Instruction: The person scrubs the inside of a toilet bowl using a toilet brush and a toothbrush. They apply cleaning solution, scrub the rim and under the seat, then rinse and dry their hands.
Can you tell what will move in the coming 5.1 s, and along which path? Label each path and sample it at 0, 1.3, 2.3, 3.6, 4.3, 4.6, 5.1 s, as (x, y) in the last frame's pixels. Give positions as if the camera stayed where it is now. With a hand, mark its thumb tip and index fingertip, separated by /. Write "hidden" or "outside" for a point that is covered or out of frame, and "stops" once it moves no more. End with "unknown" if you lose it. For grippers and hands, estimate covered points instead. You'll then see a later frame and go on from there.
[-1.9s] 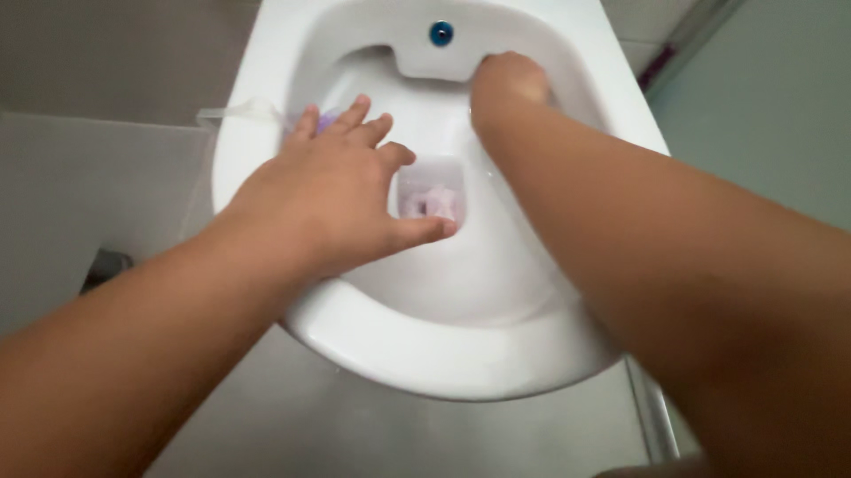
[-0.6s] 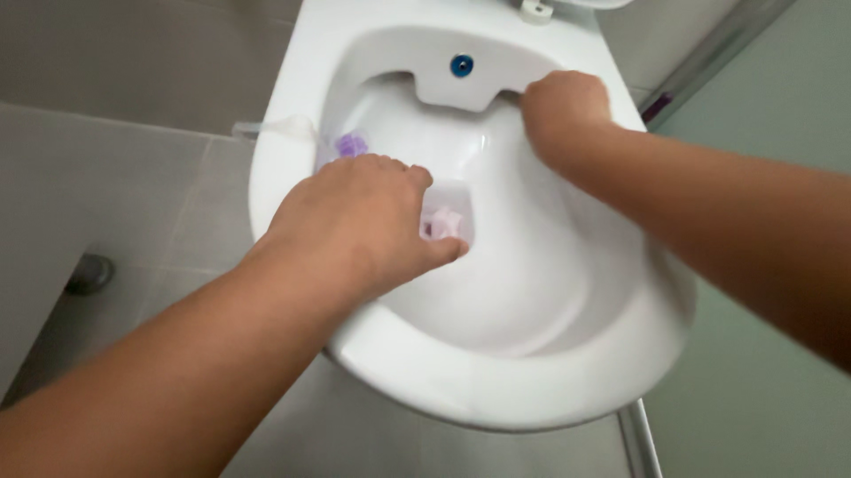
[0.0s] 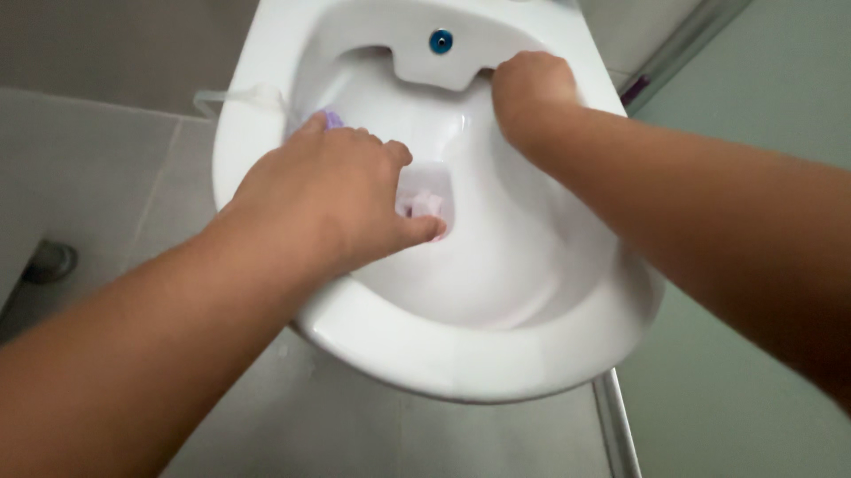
wooden toothbrush: hidden (498, 70) hidden (487, 44) (491, 41) (497, 45) (507, 52)
left hand: (430, 234)/(385, 179) (432, 226)/(399, 164) (439, 237)/(382, 208) (435, 246)/(381, 231) (439, 248)/(387, 208) (436, 249)/(384, 219) (439, 248)/(386, 221)
right hand: (530, 112)/(529, 103) (517, 80)/(537, 93) (530, 79)/(544, 60) (501, 50)/(508, 52) (498, 52)/(522, 54) (516, 58)/(536, 51) (523, 60)/(516, 50)

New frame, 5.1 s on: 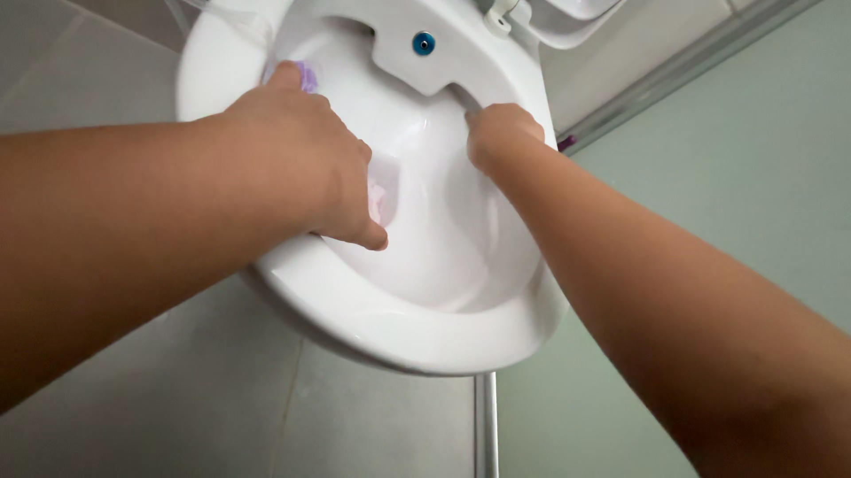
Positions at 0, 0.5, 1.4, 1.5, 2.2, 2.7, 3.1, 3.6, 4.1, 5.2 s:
wooden toothbrush: (469, 118) (472, 119) (437, 123) (431, 129) (373, 74) (358, 82) hidden hidden hidden (422, 126)
left hand: (366, 244)/(320, 199) (372, 246)/(316, 202) (372, 244)/(315, 213) (370, 244)/(323, 212) (362, 241)/(323, 209) (354, 224)/(327, 206) (320, 217)/(322, 218) (327, 225)/(341, 213) (323, 230)/(331, 222) (381, 214)/(351, 203)
right hand: (479, 131)/(476, 121) (466, 145)/(463, 155) (432, 155)/(437, 156) (424, 147)/(425, 155) (345, 87)/(331, 89) (345, 101)/(339, 112) (373, 81)/(365, 74) (348, 95)/(328, 103) (345, 92)/(334, 92) (444, 131)/(444, 122)

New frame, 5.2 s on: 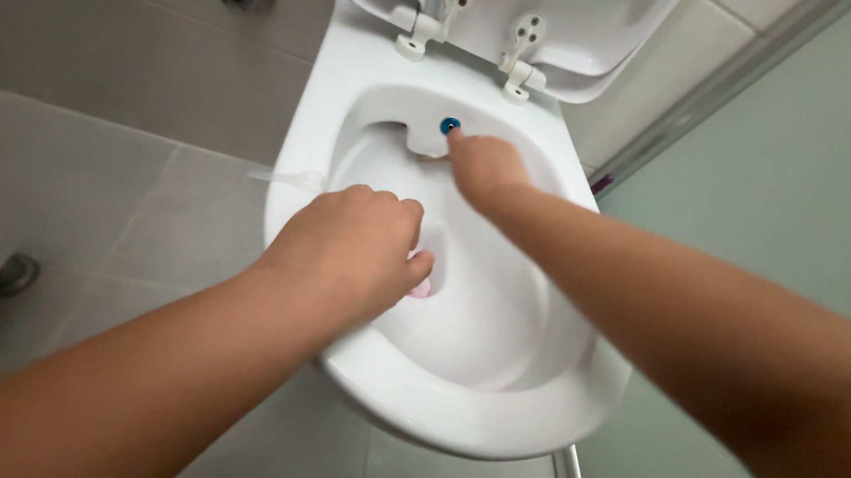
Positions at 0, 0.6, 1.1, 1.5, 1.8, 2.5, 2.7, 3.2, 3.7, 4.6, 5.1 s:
wooden toothbrush: (441, 158) (447, 145) (442, 125) (501, 121) (473, 116) (488, 104) (477, 110) (492, 97) (515, 120) (497, 119) (496, 111)
left hand: (414, 261)/(386, 256) (413, 254)/(395, 240) (411, 257)/(385, 245) (415, 248)/(389, 240) (420, 239)/(397, 232) (427, 229)/(403, 224) (429, 230)/(400, 224) (429, 231)/(402, 225) (425, 228)/(396, 222) (429, 236)/(406, 222) (430, 234)/(401, 227)
right hand: (464, 158)/(462, 149) (477, 143)/(480, 136) (460, 125)/(466, 114) (515, 120)/(531, 117) (484, 111)/(497, 105) (490, 102)/(505, 91) (486, 102)/(495, 92) (503, 84)/(515, 70) (527, 115)/(545, 115) (502, 114)/(523, 116) (508, 105)/(525, 104)

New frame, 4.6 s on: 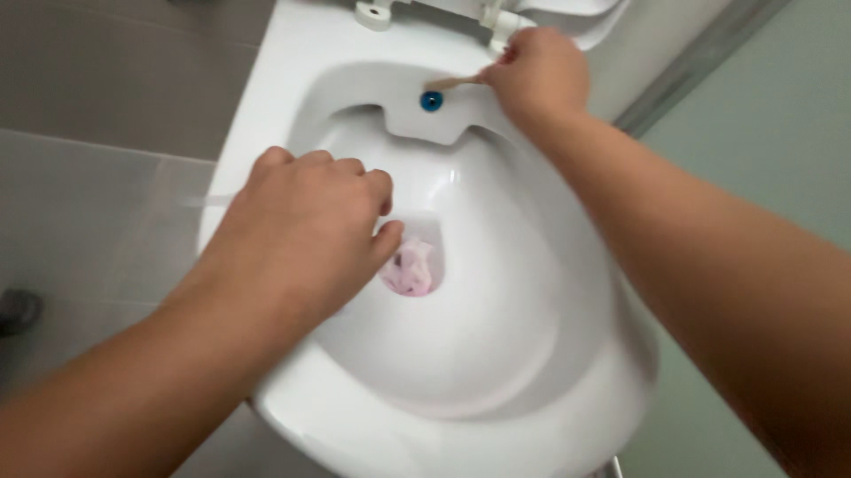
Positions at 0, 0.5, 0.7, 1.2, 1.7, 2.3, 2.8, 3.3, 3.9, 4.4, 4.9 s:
wooden toothbrush: (473, 80) (471, 71) (453, 77) (447, 73) (440, 66) (480, 86) (458, 96) (476, 67) (483, 114) (461, 134) (452, 129)
right hand: (478, 72)/(504, 70) (483, 61)/(503, 55) (466, 63)/(486, 55) (457, 49)/(451, 25) (453, 40)/(452, 26) (492, 69)/(496, 60) (470, 66)/(468, 63) (479, 47)/(482, 48) (497, 117)/(508, 117) (486, 160)/(485, 163) (476, 156)/(473, 155)

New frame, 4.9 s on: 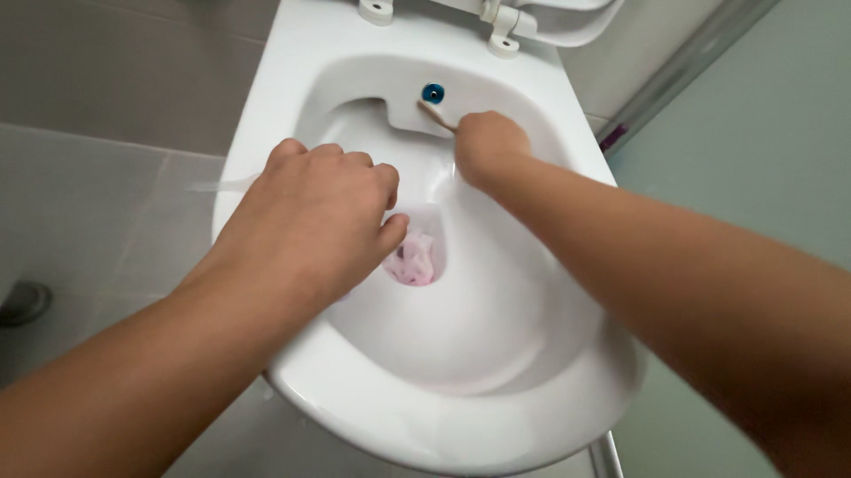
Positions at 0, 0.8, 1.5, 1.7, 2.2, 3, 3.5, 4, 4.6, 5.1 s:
wooden toothbrush: (447, 125) (446, 133) (465, 144) (444, 109) (454, 65) (514, 28) outside outside outside outside
left hand: (394, 221)/(364, 221) (390, 221)/(360, 222) (387, 222)/(358, 219) (384, 222)/(354, 223) (391, 221)/(362, 217) (390, 102)/(379, 61) (375, 8)/(366, 4) outside outside outside
right hand: (471, 150)/(469, 149) (450, 147)/(456, 168) (463, 144)/(468, 166) (458, 123)/(464, 142) (462, 58)/(466, 55) (538, 25)/(539, 22) outside outside outside outside

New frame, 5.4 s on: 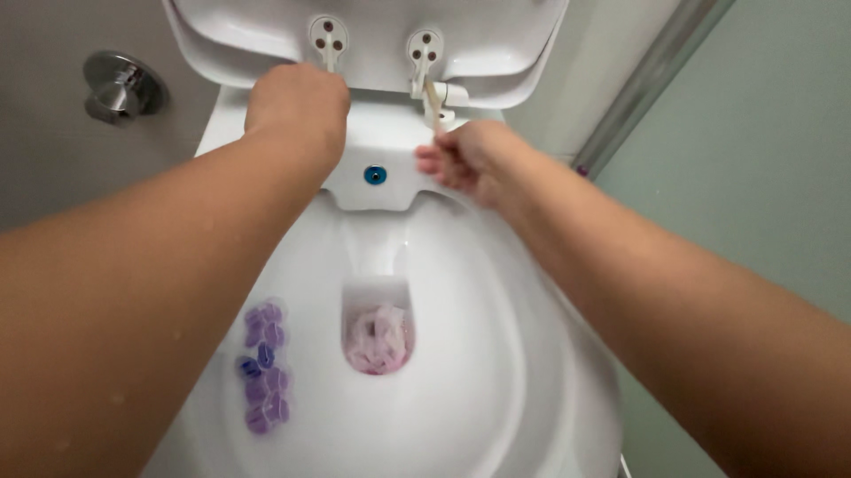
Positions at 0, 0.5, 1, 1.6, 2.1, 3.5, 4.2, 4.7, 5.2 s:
wooden toothbrush: (437, 119) (410, 113) (407, 126) (412, 126) (403, 137) (449, 111) (433, 86) (443, 60) (442, 56)
left hand: (305, 133)/(317, 125) (306, 137)/(318, 130) (311, 136)/(320, 130) (313, 139)/(321, 134) (320, 152)/(324, 146) (314, 145)/(322, 146) (313, 147)/(323, 148) (311, 146)/(323, 148) (311, 145)/(317, 143)
right hand: (449, 134)/(433, 145) (399, 124)/(388, 131) (399, 132)/(387, 139) (405, 132)/(393, 142) (399, 141)/(390, 148) (470, 117)/(469, 123) (442, 65)/(448, 54) (455, 43)/(464, 31) (455, 44)/(472, 39)

